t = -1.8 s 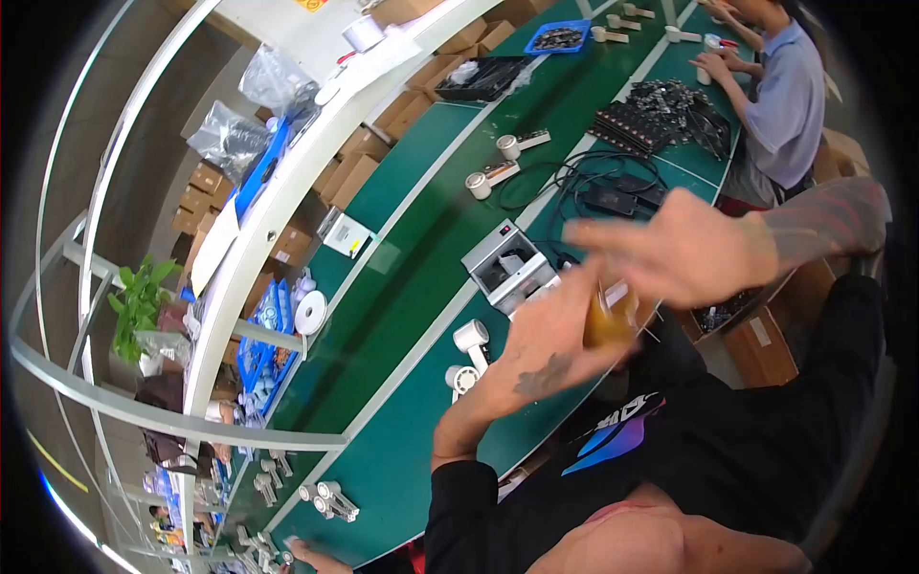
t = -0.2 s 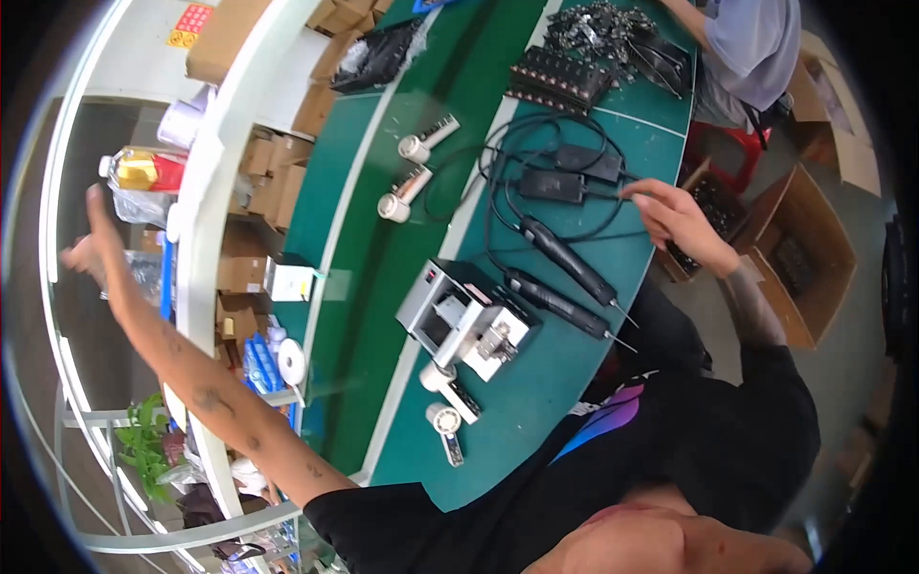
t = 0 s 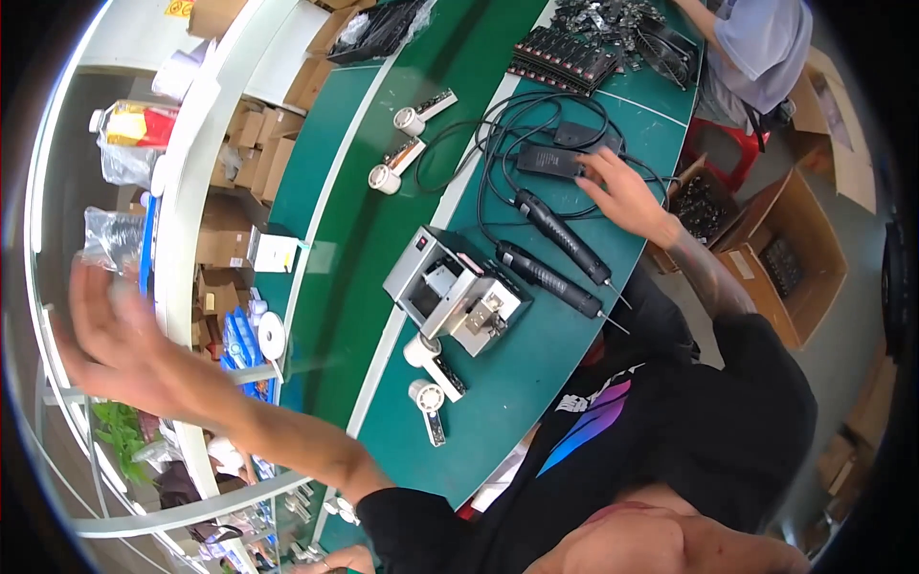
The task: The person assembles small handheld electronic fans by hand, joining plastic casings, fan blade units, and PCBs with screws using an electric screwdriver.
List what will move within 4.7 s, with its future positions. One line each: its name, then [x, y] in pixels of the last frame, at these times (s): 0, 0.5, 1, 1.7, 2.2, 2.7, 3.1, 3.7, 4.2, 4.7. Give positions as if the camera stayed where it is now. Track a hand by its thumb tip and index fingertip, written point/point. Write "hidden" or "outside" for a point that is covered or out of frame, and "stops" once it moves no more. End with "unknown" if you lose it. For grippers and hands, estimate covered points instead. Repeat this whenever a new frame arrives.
black power adapter brick: [586, 138] [586, 138] [586, 138] [623, 120] [653, 133] stops
black power cable: [448, 132] [439, 140] [479, 135] [477, 66] [516, 115] [494, 115] stops
left hand: [138, 261]/[76, 295] [552, 214]/[499, 194] [496, 174]/[451, 148] [448, 78]/[437, 73] [489, 125]/[479, 128] [431, 119]/[407, 75] [539, 476]/[535, 452] [456, 426]/[432, 419] [442, 413]/[422, 407] [451, 410]/[412, 411]
right hand: [586, 178]/[580, 163] [467, 149]/[457, 135] [519, 125]/[504, 137] [632, 147]/[635, 93] [675, 155]/[659, 116] [569, 203]/[552, 166] [613, 392]/[608, 380] [685, 336]/[676, 331] [569, 382]/[566, 372] [540, 373]/[537, 367]

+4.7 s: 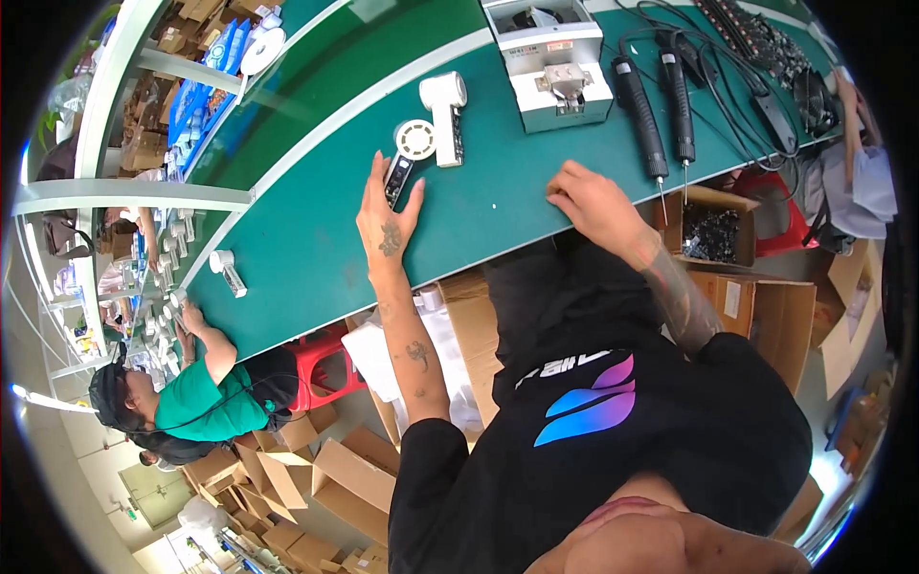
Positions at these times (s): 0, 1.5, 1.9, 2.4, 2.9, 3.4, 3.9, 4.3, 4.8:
white handheld fan with exposed circuit board: hidden outside [535, 172] [554, 182] [557, 180] [563, 174] [564, 175] [563, 168] [564, 165]
black electric screwdriver: [640, 118] [640, 118] [640, 118] [640, 118] [640, 118] [640, 118] [638, 118] [745, 124] [828, 203]
left hand: [419, 181]/[377, 152] outside [521, 206]/[557, 176] [551, 196]/[549, 170] [555, 194]/[555, 171] [560, 194]/[558, 171] [556, 189]/[560, 170] [560, 182]/[562, 162] [568, 180]/[563, 160]
right hand: [556, 198]/[556, 191] [597, 235]/[580, 227] [583, 197]/[578, 148] [583, 194]/[574, 170] [587, 199]/[571, 166] [593, 208]/[584, 172] [629, 96]/[646, 80] [785, 115]/[726, 52] unknown

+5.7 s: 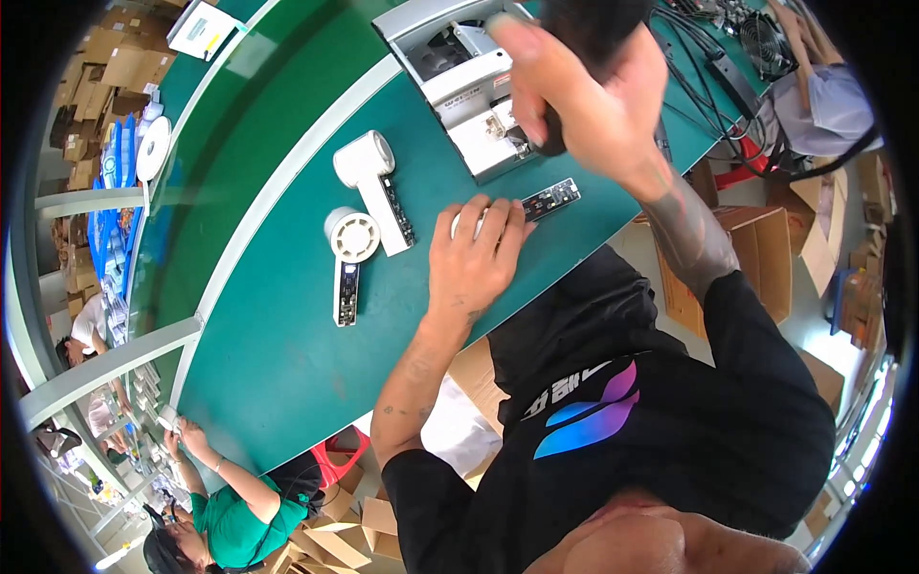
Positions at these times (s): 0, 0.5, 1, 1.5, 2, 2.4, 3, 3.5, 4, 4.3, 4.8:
black electric screwdriver: [586, 36] [654, 70] [655, 70] [660, 75] [565, 42] [679, 89] [748, 133] [759, 158] [758, 180] [752, 125] [697, 99]
left hand: [520, 225]/[515, 206] [521, 226]/[514, 208] [521, 226]/[514, 209] [517, 225]/[513, 205] [517, 228]/[515, 210] [521, 231]/[516, 203] [663, 304]/[646, 212] [676, 266]/[649, 243] [682, 287]/[654, 270] [563, 263]/[553, 201] [525, 220]/[520, 204]
right hand: [489, 43]/[513, 12] [602, 45]/[600, 47] [623, 53]/[604, 77] [599, 59]/[593, 52] [485, 11]/outside [701, 66]/[635, 134] [810, 108]/[769, 70] [821, 159]/[786, 119] [799, 212]/[766, 162] [802, 106]/[745, 64] [660, 88]/[634, 123]

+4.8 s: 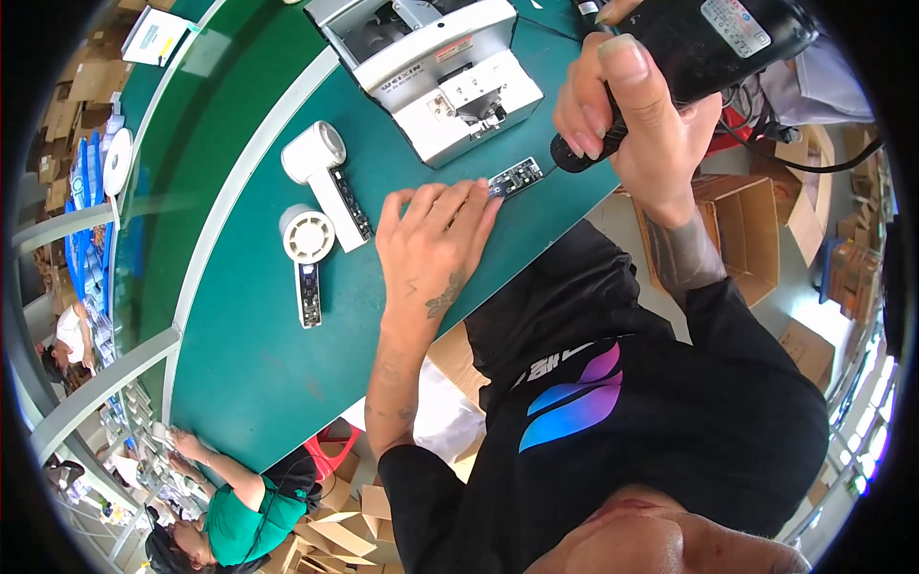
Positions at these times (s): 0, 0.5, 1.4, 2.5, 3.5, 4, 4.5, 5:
white handheld fan with exposed circuit board: [485, 191] [487, 190] [487, 192] [469, 206] [485, 208] stops
black electric screwdriver: [675, 65] [657, 66] [659, 93] [675, 43] [470, 77] [590, 9] [532, 37] [475, 69]
left hand: [489, 205]/[481, 188] [489, 205]/[482, 190] [491, 205]/[483, 189] [477, 253]/[460, 183] [496, 240]/[440, 159] [492, 237]/[436, 158] stops
right hand: [627, 52]/[598, 95] [627, 50]/[593, 16] [635, 124]/[603, 84] unknown

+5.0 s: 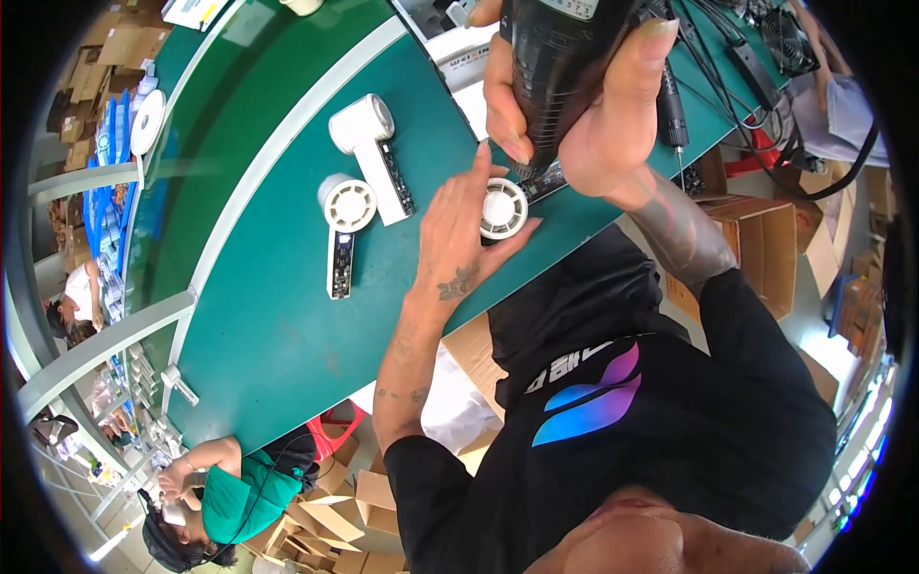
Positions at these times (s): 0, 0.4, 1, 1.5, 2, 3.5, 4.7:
white handheld fan with exposed circuit board: [527, 194] [528, 194] [532, 188] [530, 189] [529, 193] [199, 182] [199, 182]
white handheld fan with exposed circuit board: [306, 4] [306, 4] [306, 4] [306, 4] [306, 4] outside [499, 205]
black electric screwdriver: [567, 50] [560, 64] outside [609, 49] [626, 108] [664, 153] [634, 37]
left hand: [528, 223]/[483, 141] [527, 225]/[490, 152] [528, 218]/[484, 136] [527, 219]/[481, 138] [528, 222]/[497, 147] [277, 24]/outside [515, 208]/[525, 171]
right hand: [734, 158]/[491, 41] [697, 98]/[454, 82] unknown

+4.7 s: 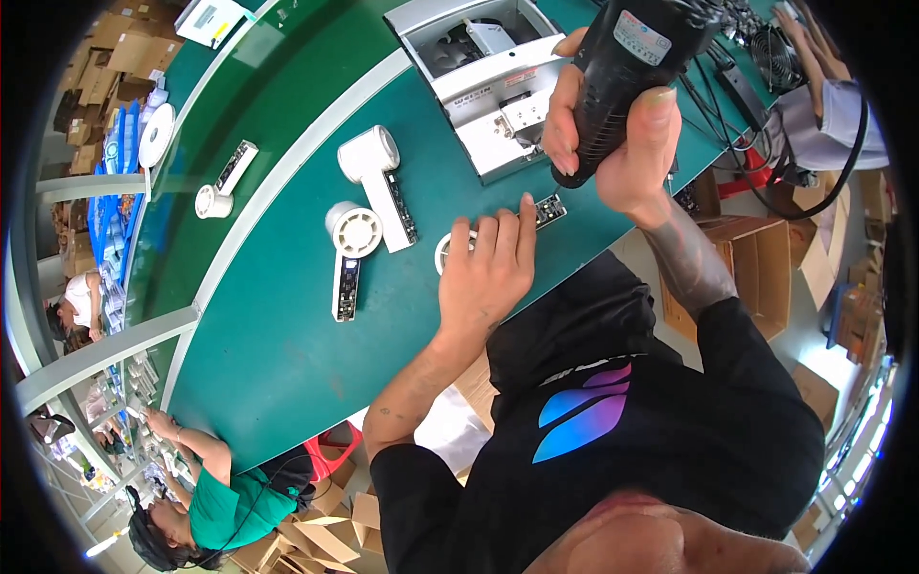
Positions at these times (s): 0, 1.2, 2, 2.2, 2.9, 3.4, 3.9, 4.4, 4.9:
white handheld fan with exposed circuit board: [498, 234] [495, 234] [503, 219] [501, 220] [505, 220] [500, 217] [511, 224] [507, 224] [522, 238]
black electric screwdriver: [620, 79] [639, 100] [576, 43] [578, 58] [664, 109] [708, 121] [583, 72] [537, 102] [705, 52]
left hand: [513, 236]/[522, 201] [510, 237]/[522, 201] [530, 218]/[519, 187] [533, 220]/[516, 199] [534, 221]/[517, 201] [539, 214]/[522, 191] [524, 242]/[481, 196] [514, 239]/[485, 200] [501, 257]/[506, 231]
right hand: [674, 107]/[551, 43] [693, 164]/[556, 72] [656, 22]/outside [654, 35]/[524, 10] [714, 159]/[582, 74] [784, 148]/[631, 70] [665, 69]/[493, 58] [648, 102]/[473, 77] [857, 286]/[775, 114]

